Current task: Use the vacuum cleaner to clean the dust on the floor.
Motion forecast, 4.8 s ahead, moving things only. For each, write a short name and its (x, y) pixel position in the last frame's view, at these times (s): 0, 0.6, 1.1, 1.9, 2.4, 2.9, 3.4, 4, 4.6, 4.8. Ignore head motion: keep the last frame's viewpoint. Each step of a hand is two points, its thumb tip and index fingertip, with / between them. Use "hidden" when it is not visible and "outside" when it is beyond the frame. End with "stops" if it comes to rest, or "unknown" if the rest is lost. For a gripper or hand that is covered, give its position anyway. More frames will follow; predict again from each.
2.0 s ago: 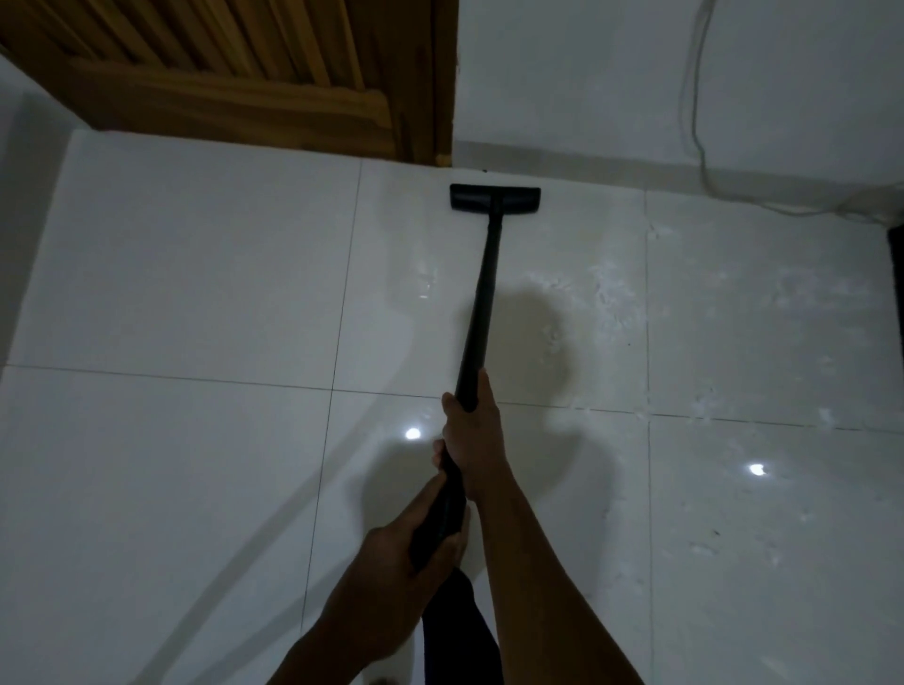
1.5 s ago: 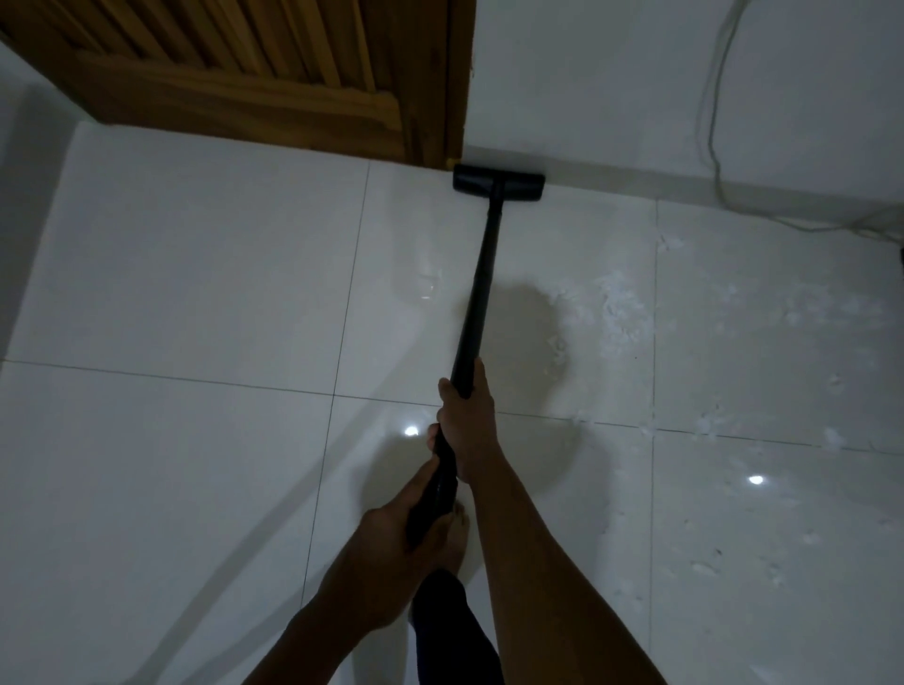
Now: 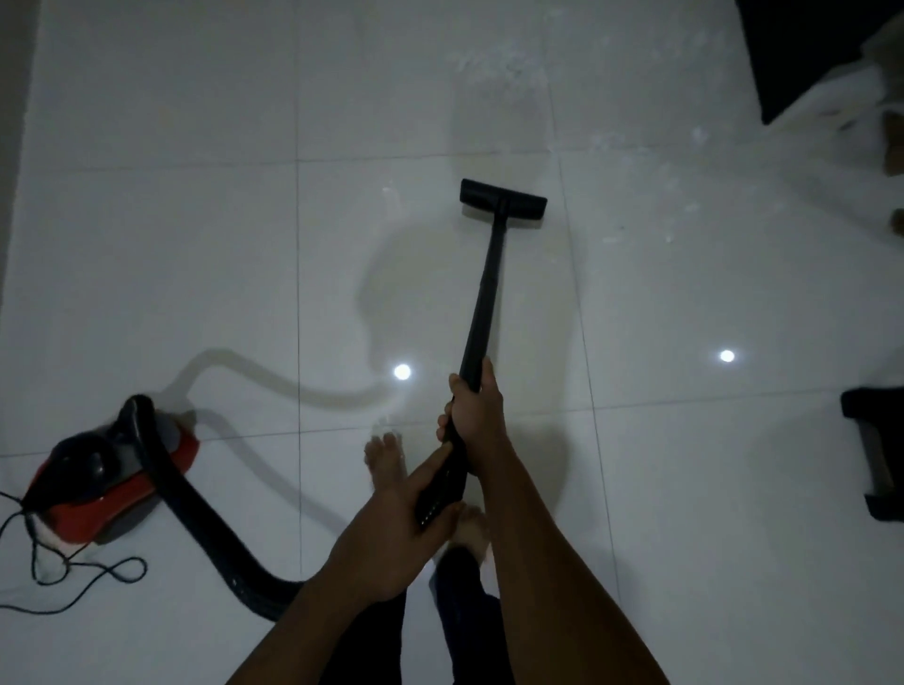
black vacuum wand with floor nozzle: (482, 322) (493, 546) (505, 523) (524, 314) (486, 191) (464, 90) (459, 12) outside outside outside
red and black vacuum canister: (110, 477) (110, 477) (110, 477) (110, 477) (110, 477) (110, 477) (110, 477) (110, 477) (277, 98) (271, 108)
left hand: (469, 500)/(455, 431) outside outside/(476, 666) (535, 467)/(520, 412) (500, 312)/(483, 271) (469, 198)/(460, 152) (467, 91)/(455, 57) (462, 29)/(448, 4) (475, 13)/outside (471, 0)/outside
right hand: (452, 379)/(481, 355) (453, 589)/(486, 550) (471, 558)/(500, 524) (499, 367)/(518, 342) (467, 253)/(488, 235) (447, 160)/(465, 146) (444, 83)/(464, 76) (439, 30)/(450, 28) (451, 22)/(461, 23) (448, 6)/(456, 8)

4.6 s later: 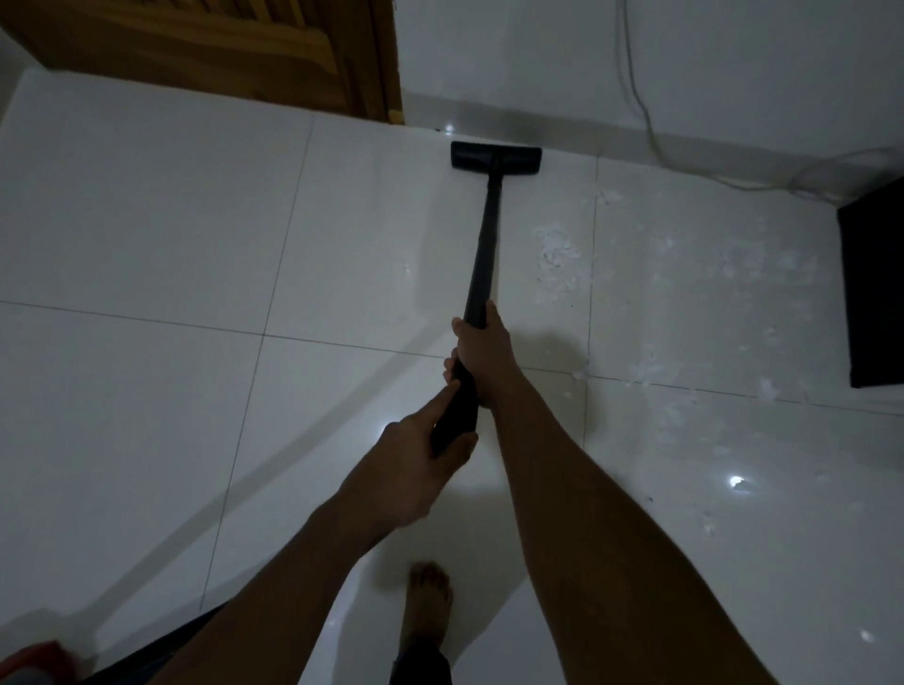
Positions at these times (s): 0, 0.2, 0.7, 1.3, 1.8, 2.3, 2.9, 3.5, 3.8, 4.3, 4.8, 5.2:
black vacuum wand with floor nozzle: (483, 271) (480, 255) (454, 324) outside outside outside outside outside outside (636, 567) (601, 457) (539, 299)
red and black vacuum canister: (35, 669) (29, 672) outside stops
left hand: (471, 430)/(461, 369) (470, 397)/(457, 340) (438, 539)/(427, 454) outside outside unknown
right hand: (455, 326)/(473, 309) (455, 302)/(471, 288) (430, 384)/(454, 353) outside outside outside outside outside outside (586, 633)/(608, 571) (553, 526)/(577, 476) (505, 372)/(527, 340)

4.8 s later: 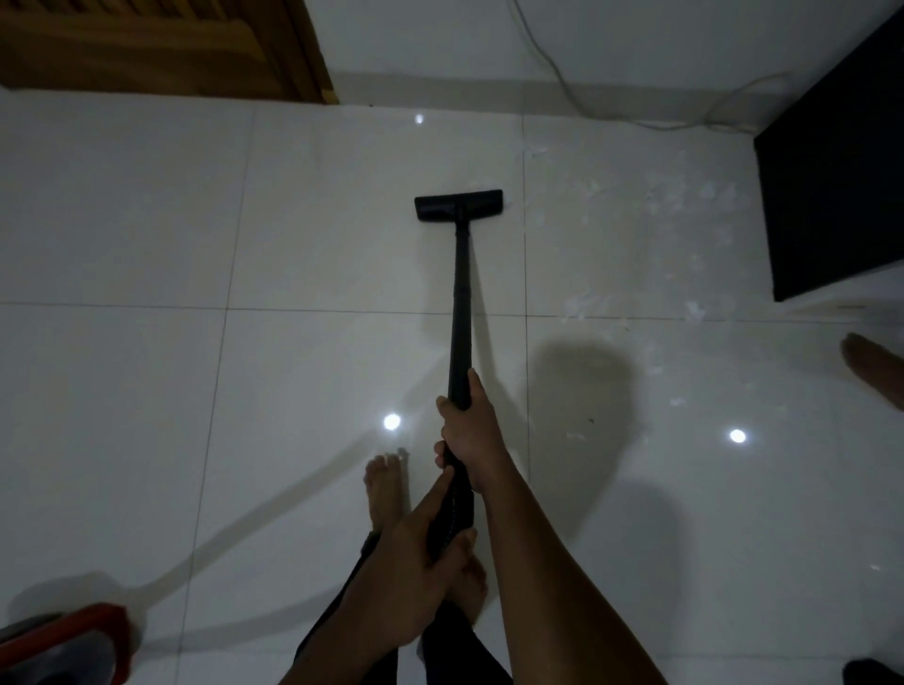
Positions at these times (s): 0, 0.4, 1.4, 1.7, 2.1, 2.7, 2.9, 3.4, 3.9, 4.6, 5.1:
black vacuum wand with floor nozzle: (460, 332) (406, 213) (387, 149) (388, 182) (431, 299) (502, 669) outside outside outside outside (653, 593)
red and black vacuum canister: (59, 655) (59, 655) (59, 655) (59, 655) outside (46, 678) stops
left hand: (471, 529)/(450, 455) (411, 357)/(396, 302) (376, 274)/(367, 233) (373, 327)/(364, 274) (430, 496)/(410, 432) outside outside outside outside outside outside
right hand: (439, 401)/(466, 366) (396, 285)/(420, 261) (378, 222)/(394, 206) (378, 259)/(395, 236) (413, 370)/(443, 339) outside/(503, 658) outside outside outside outside (603, 657)/(623, 601)

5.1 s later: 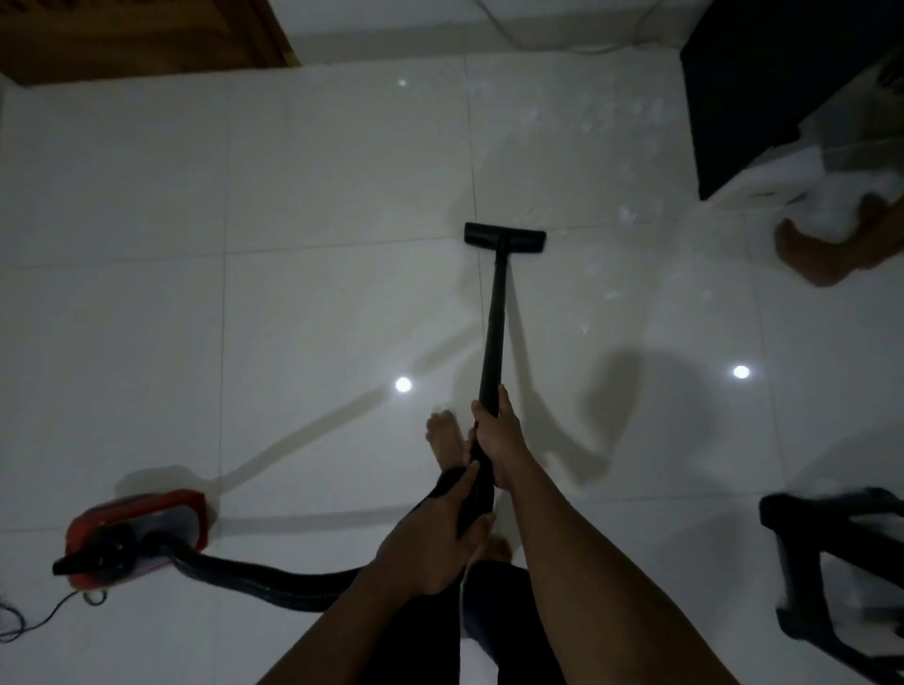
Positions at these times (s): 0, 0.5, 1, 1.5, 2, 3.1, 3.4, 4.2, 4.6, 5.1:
black vacuum wand with floor nozzle: (494, 346) (450, 239) (435, 157) (450, 68) (453, 10) (444, 181) (482, 329) (695, 649) (696, 657) (655, 550)
red and black vacuum canister: (136, 538) (105, 443) (110, 363) (192, 224) (235, 167) (150, 429) (151, 544) (241, 506) stops
left hand: (494, 509)/(481, 449) (451, 360)/(442, 320) (437, 249)/(426, 222) (458, 154)/(445, 133) (463, 87)/(447, 67) (444, 313)/(428, 264) (495, 496)/(477, 425) outside outside outside
right hand: (476, 405)/(496, 377) (439, 302)/(466, 284) (427, 226)/(455, 213) (443, 135)/(462, 128) (445, 82)/(466, 79) (430, 252)/(460, 234) (465, 379)/(488, 351) (635, 647)/(637, 607) (643, 655)/(642, 618) (618, 568)/(628, 529)

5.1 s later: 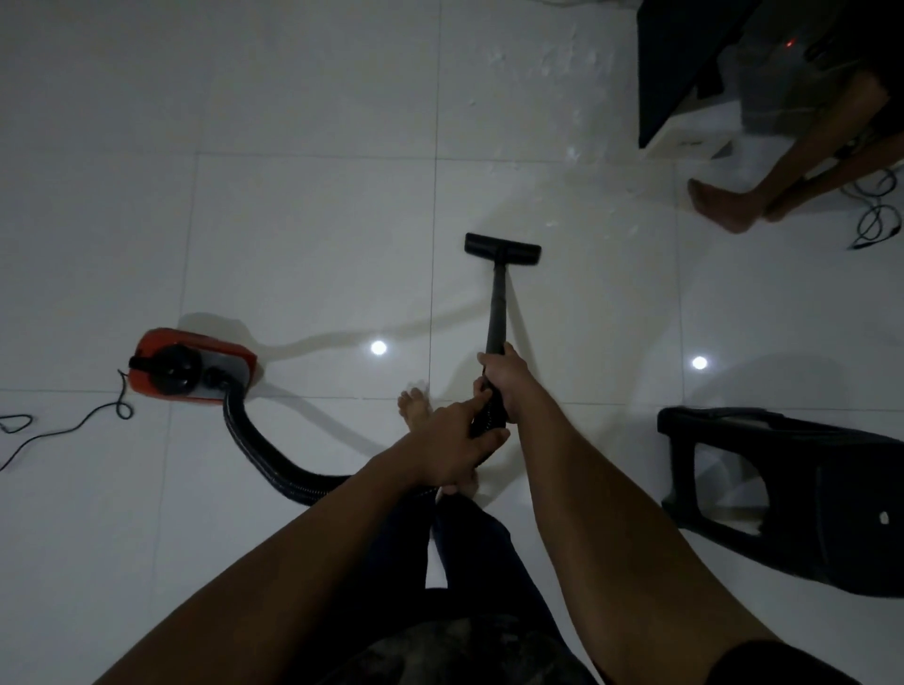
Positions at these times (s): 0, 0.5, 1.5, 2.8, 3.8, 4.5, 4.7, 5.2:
black vacuum wand with floor nozzle: (497, 321) (467, 233) (500, 84) outside outside (517, 32) (514, 112) (486, 264)
red and black vacuum canister: (192, 366) (192, 366) (270, 145) (207, 18) (211, 354) stops
left hand: (504, 425)/(503, 410) (460, 313)/(457, 288) (522, 142)/(505, 123) outside outside (531, 127)/(510, 94) (526, 209)/(506, 174) (479, 374)/(477, 325)
right hand: (481, 359)/(500, 345) (450, 282)/(471, 274) (484, 153)/(499, 147) outside outside (497, 118)/(517, 108) (495, 187)/(517, 175) (467, 319)/(492, 304)

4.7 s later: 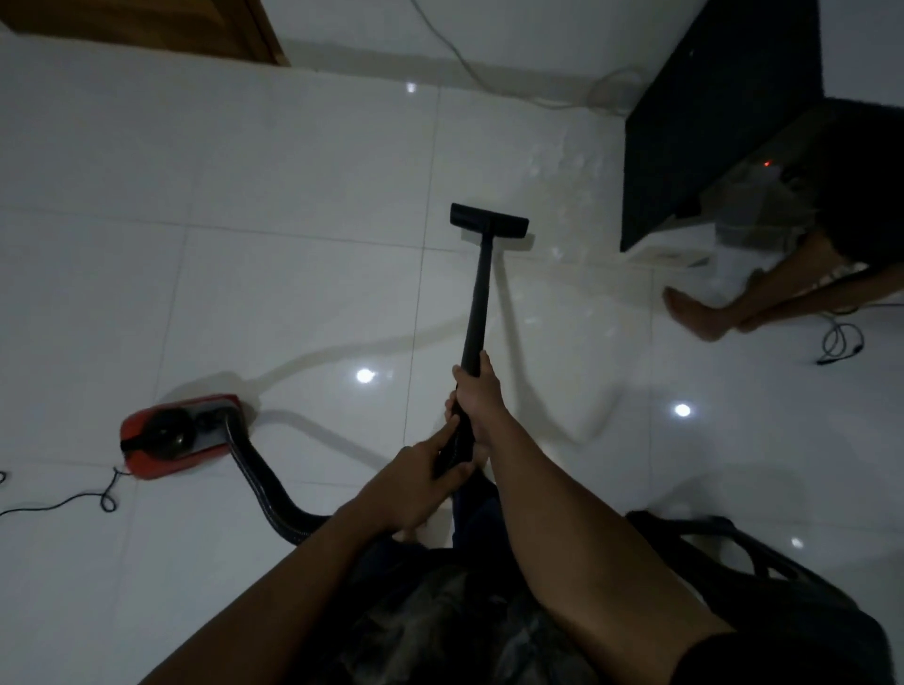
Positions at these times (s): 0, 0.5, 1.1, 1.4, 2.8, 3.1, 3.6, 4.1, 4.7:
black vacuum wand with floor nozzle: (476, 322) (437, 473) (454, 487) (483, 477) (501, 253) (489, 202) (491, 117) (497, 55) (503, 64)
red and black vacuum canister: (182, 434) (182, 434) (182, 434) (182, 434) (238, 357) (235, 316) (272, 213) (311, 146) (311, 168)
left hand: (471, 460)/(459, 404) (411, 635)/(417, 566) (433, 645)/(441, 582) (476, 624)/(478, 565) (516, 330)/(514, 307) (500, 264)/(489, 248) (499, 173)/(488, 156) (509, 108)/(494, 93) (512, 125)/(495, 108)
right hand: (457, 374)/(482, 352) (420, 506)/(448, 480) (436, 515)/(464, 492) (464, 507)/(491, 487) (486, 303)/(505, 290) (474, 254)/(495, 246) (473, 176)/(492, 171) (482, 115)/(498, 114) (486, 126)/(501, 124)

